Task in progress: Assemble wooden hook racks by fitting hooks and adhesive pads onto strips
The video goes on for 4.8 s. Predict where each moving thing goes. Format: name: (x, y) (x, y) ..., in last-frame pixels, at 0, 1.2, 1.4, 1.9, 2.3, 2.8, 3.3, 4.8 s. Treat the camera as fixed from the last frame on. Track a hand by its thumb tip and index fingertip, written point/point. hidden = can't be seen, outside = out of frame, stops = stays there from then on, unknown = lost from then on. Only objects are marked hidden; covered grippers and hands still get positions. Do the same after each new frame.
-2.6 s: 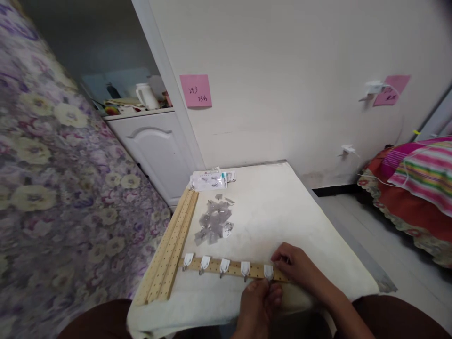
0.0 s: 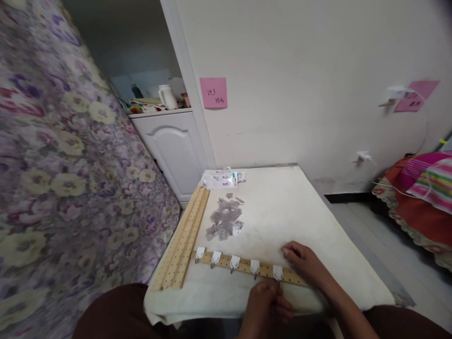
white adhesive hook: (237, 227) (237, 227) (237, 227) (245, 229) (253, 231) (282, 247) (294, 260) (284, 263)
left hand: (278, 285)/(280, 291) (277, 291)/(278, 289) (245, 240)/(248, 244) (239, 224)/(241, 227) (254, 225)/(252, 229) (280, 242)/(278, 242) (289, 260)/(290, 256) (282, 244)/(281, 260)
right hand: (286, 250)/(285, 256) (292, 264)/(290, 259) (293, 258)/(290, 256) (293, 255)/(291, 254) (292, 249)/(290, 250) (295, 245)/(287, 252) (296, 250)/(292, 251) (288, 265)/(281, 253)

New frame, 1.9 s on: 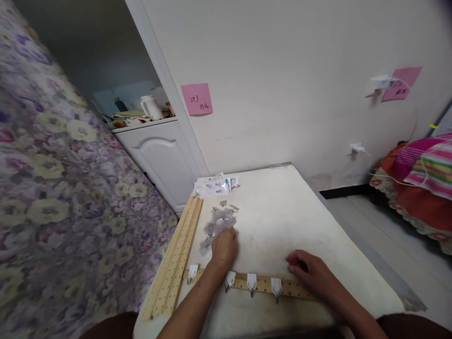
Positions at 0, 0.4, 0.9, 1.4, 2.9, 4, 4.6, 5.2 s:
white adhesive hook: (239, 242) (247, 245) (277, 262) (291, 276) (281, 280) (300, 279) (312, 289) (314, 293)
left hand: (233, 237)/(236, 240) (246, 239)/(245, 243) (275, 257)/(272, 257) (285, 277)/(287, 272) (277, 258)/(277, 277) (292, 271)/(295, 282) (314, 300)/(307, 298) (320, 306)/(317, 307)
right hand: (292, 268)/(290, 266) (289, 262)/(287, 263) (290, 260)/(283, 267) (291, 265)/(289, 266) (285, 283)/(276, 269) (300, 268)/(299, 271) (311, 282)/(307, 282) (314, 284)/(304, 285)

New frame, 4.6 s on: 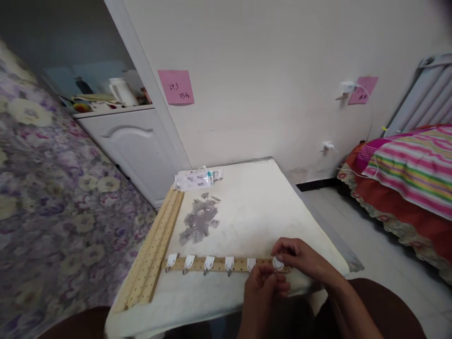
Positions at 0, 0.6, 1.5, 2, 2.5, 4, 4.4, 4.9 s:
left hand: (279, 272)/(274, 272) (285, 277)/(283, 279) (285, 278)/(281, 276) (285, 277)/(281, 276) (285, 277)/(281, 276) (284, 273)/(281, 274) (285, 277)/(279, 275) (291, 277)/(282, 278)
right hand: (277, 258)/(275, 258) (282, 260)/(274, 262) (283, 258)/(280, 260) (282, 259)/(278, 259) (284, 255)/(281, 256) (291, 271)/(281, 260) stops

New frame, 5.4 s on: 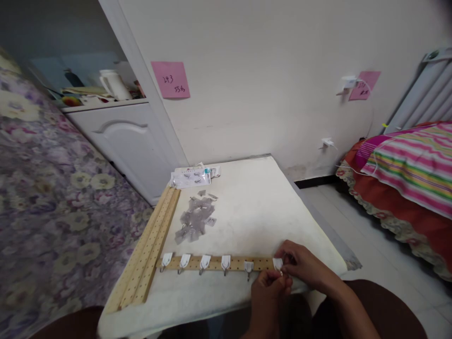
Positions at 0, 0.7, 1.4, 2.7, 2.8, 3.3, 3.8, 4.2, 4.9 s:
white adhesive hook: (278, 265) (278, 264) (277, 264) hidden hidden hidden (281, 275) stops
left hand: (288, 278)/(281, 278) (287, 276)/(279, 277) (287, 277)/(281, 278) (247, 290)/(250, 288) (247, 289)/(250, 287) (250, 281)/(253, 288) stops
right hand: (290, 270)/(278, 260) (289, 253)/(280, 249) (277, 262)/(279, 260) (249, 267)/(248, 266) (250, 265)/(248, 266) (253, 258)/(251, 261) (254, 254)/(252, 261) (261, 255)/(256, 260) (258, 258)/(252, 262)

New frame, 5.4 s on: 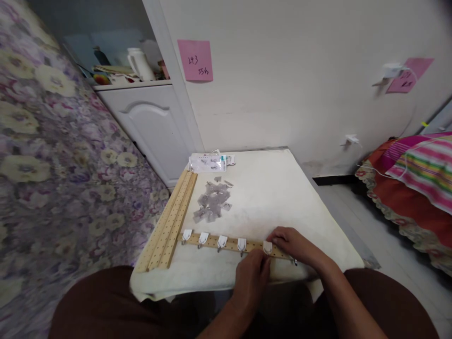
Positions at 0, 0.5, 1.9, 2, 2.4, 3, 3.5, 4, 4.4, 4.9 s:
left hand: (266, 260)/(268, 267) (265, 260)/(267, 267) (264, 262)/(267, 267) (264, 261)/(267, 267) (252, 270)/(251, 271) (238, 261)/(240, 265) (240, 257)/(243, 261) (241, 257)/(244, 259) (241, 257)/(244, 260) (228, 270)/(232, 271)
right hand: (275, 239)/(268, 243) (273, 242)/(267, 244) (267, 249)/(267, 244) (267, 250)/(267, 244) (265, 248)/(267, 244) (250, 237)/(244, 239) (246, 242)/(242, 243) (245, 247)/(244, 243) stops

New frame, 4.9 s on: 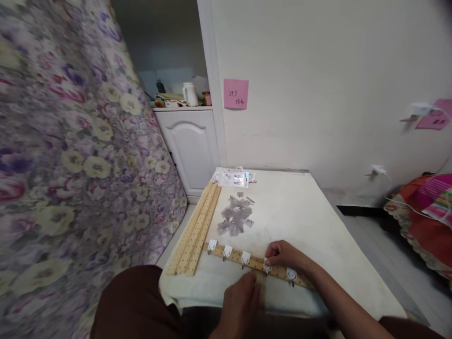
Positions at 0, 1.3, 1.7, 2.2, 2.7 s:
left hand: (255, 286)/(258, 287) (244, 267)/(246, 269) (244, 267)/(247, 269) (244, 268)/(247, 268) (241, 272)/(243, 276)
right hand: (268, 265)/(268, 261) (250, 255)/(250, 255) (246, 258)/(250, 255) (247, 260)/(250, 254) (245, 256)/(249, 253)

